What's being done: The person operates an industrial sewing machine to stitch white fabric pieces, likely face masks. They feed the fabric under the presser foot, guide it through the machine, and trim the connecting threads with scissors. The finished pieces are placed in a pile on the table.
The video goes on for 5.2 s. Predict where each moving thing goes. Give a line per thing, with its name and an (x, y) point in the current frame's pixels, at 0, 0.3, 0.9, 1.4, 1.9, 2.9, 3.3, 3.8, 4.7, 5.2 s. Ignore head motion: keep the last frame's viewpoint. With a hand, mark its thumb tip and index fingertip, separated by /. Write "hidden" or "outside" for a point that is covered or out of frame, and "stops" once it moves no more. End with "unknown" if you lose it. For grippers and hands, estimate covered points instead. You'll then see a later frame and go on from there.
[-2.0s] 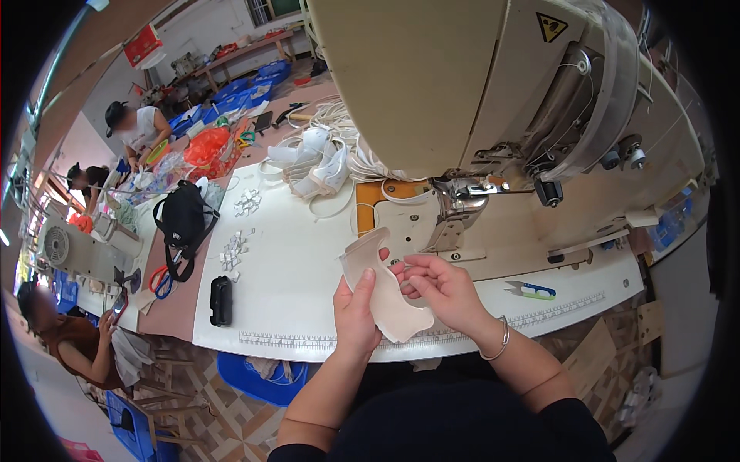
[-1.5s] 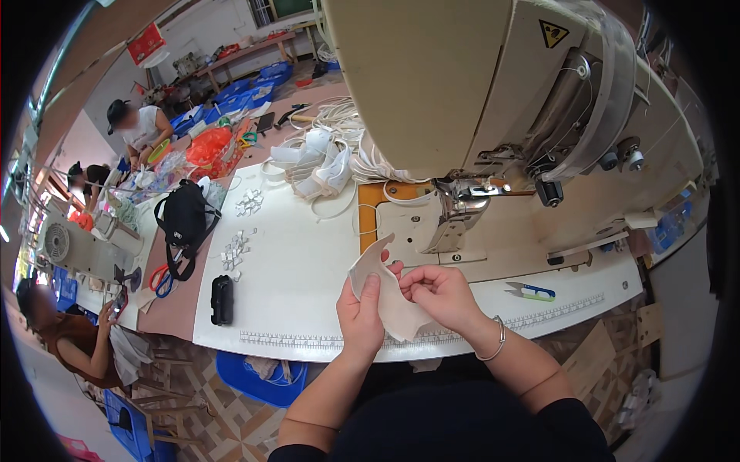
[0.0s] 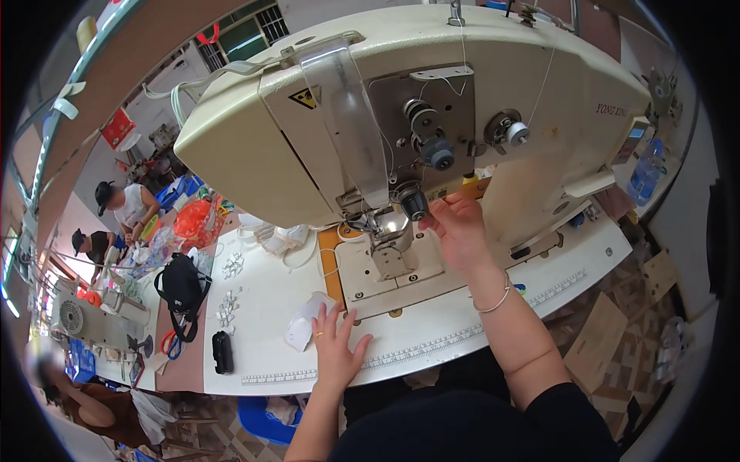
white and beige fabric piece: (308, 320) (307, 322) (319, 314) (343, 316) (347, 324) (287, 313) stops
left hand: (370, 338)/(356, 313) (382, 348)/(377, 342) (325, 334)/(295, 308) (322, 336)/(293, 309) (333, 343)/(307, 316) (549, 278)/(535, 252) (538, 274)/(525, 254) (542, 278)/(531, 255) (544, 275)/(525, 245) (550, 273)/(531, 247)
right hand: (430, 201)/(423, 204) (412, 227)/(418, 228) (384, 301)/(385, 280) (374, 300)/(366, 288) (379, 300)/(371, 291) (659, 128)/(648, 119) (651, 162)/(643, 166) (612, 215)/(605, 221) (643, 85)/(632, 82) (652, 91)/(637, 88)

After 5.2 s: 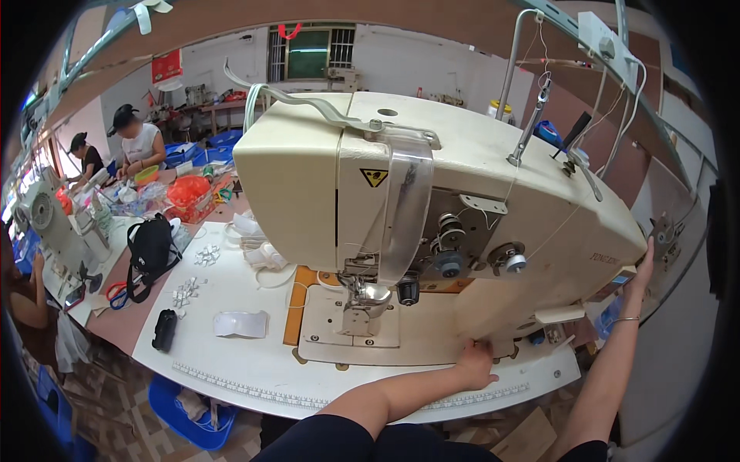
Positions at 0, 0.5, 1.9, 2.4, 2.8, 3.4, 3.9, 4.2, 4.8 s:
white and beige fabric piece: (240, 325) (240, 325) (240, 325) (243, 323) (203, 323) (211, 319) stops
left hand: (494, 377)/(485, 349) (494, 378)/(484, 352) (488, 380)/(488, 356) (255, 340)/(235, 302) (257, 333)/(227, 292) (322, 373)/(322, 352) (284, 285)/(277, 249) (288, 268)/(276, 215) (319, 245)/(308, 235)
right hand: (652, 240)/(638, 235) (652, 240)/(645, 236) (652, 226)/(643, 225) (635, 270)/(632, 261) (508, 347)/(514, 343) (334, 366)/(332, 336) (368, 384)/(369, 370) (375, 394)/(374, 385) (403, 270)/(406, 266)

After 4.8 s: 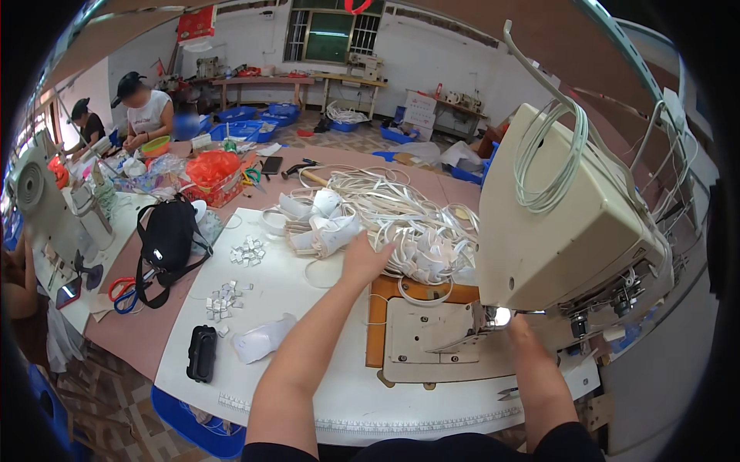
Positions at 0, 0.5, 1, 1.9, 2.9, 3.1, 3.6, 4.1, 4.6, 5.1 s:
stack of white and beige fabric pieces: (431, 254) (409, 240) (368, 290) (360, 284) (378, 303) stops
left hand: (384, 248)/(367, 235) (423, 264)/(388, 231) (385, 327)/(341, 295) (345, 276)/(331, 275) (454, 308)/(452, 309) (454, 307)/(453, 308) (453, 309)/(451, 308) (454, 307)/(456, 304) (450, 310)/(449, 305) (440, 340)/(460, 319)
right hand: (480, 282)/(478, 277) (428, 256)/(414, 245) (410, 257)/(397, 265) (504, 338)/(496, 336) (469, 329)/(460, 333) (470, 327)/(460, 332) (472, 329)/(464, 333) (473, 340)/(467, 342) (624, 322)/(627, 317) (666, 277)/(661, 270)

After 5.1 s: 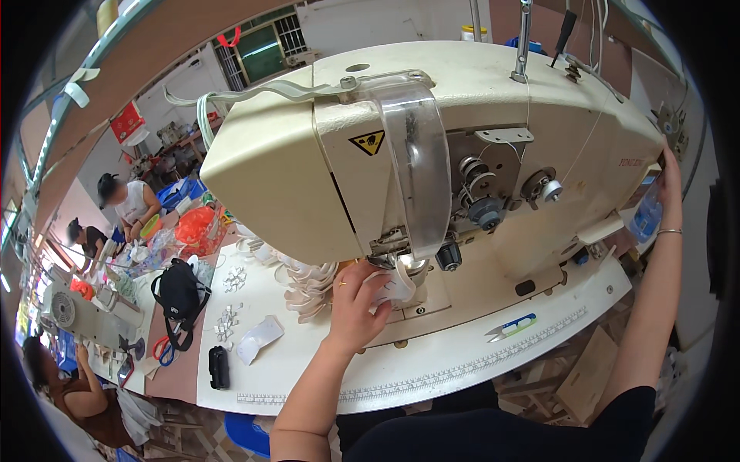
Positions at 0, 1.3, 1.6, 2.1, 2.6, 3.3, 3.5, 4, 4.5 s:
white and beige fabric piece: (397, 285) (384, 355) stops
blue and green thread snips: (511, 327) (511, 327) (511, 327) (511, 327) (497, 326) (436, 379) (426, 366) (417, 355) (459, 321)
left hand: (385, 300)/(385, 276) (384, 274)/(372, 254) (371, 246)/(368, 235) (413, 353)/(424, 352) (397, 313)/(395, 312) (391, 315)/(393, 313) (391, 317)/(392, 315) (393, 323)/(395, 320) (390, 264)/(388, 257)
right hand: (666, 141)/(659, 135) (415, 271)/(409, 267) (426, 304)/(413, 303) (472, 365)/(470, 362) (493, 321)/(493, 308) (432, 333)/(404, 369) (422, 327)/(405, 363) (418, 312)/(402, 349) (478, 289)/(448, 308)

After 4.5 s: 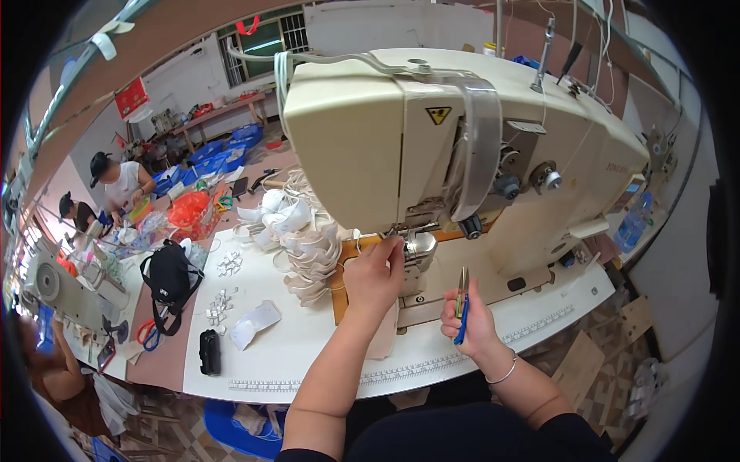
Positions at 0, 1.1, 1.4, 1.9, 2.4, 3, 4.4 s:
blue and green thread snips: (461, 306) (462, 310) (463, 311) (466, 292) (456, 273) (445, 252) (433, 243)

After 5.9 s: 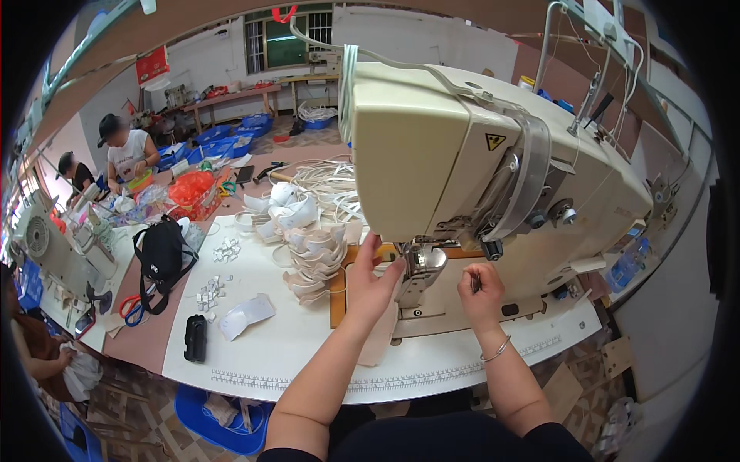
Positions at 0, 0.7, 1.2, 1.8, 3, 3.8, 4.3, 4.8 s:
white and beige fabric piece: (379, 337) (380, 336) (411, 320) (414, 288) (407, 287) (414, 277) (415, 276) (412, 269)
blue and green thread snips: (475, 283) (447, 336) (440, 338) (449, 295) (440, 280) (444, 295) (443, 298) hidden
left hand: (401, 263)/(385, 234) (372, 320)/(362, 292) (400, 332)/(411, 326) (404, 278)/(405, 276) (403, 267)/(403, 268) (394, 292)/(412, 283) (391, 285)/(408, 276) (385, 277)/(398, 270)
right hand: (466, 276)/(468, 272) (431, 331)/(437, 331) (426, 326)/(418, 333) (430, 293)/(429, 288) (437, 283)/(425, 262) (430, 289)/(431, 292) (423, 281)/(421, 288) (448, 248)/(458, 245)

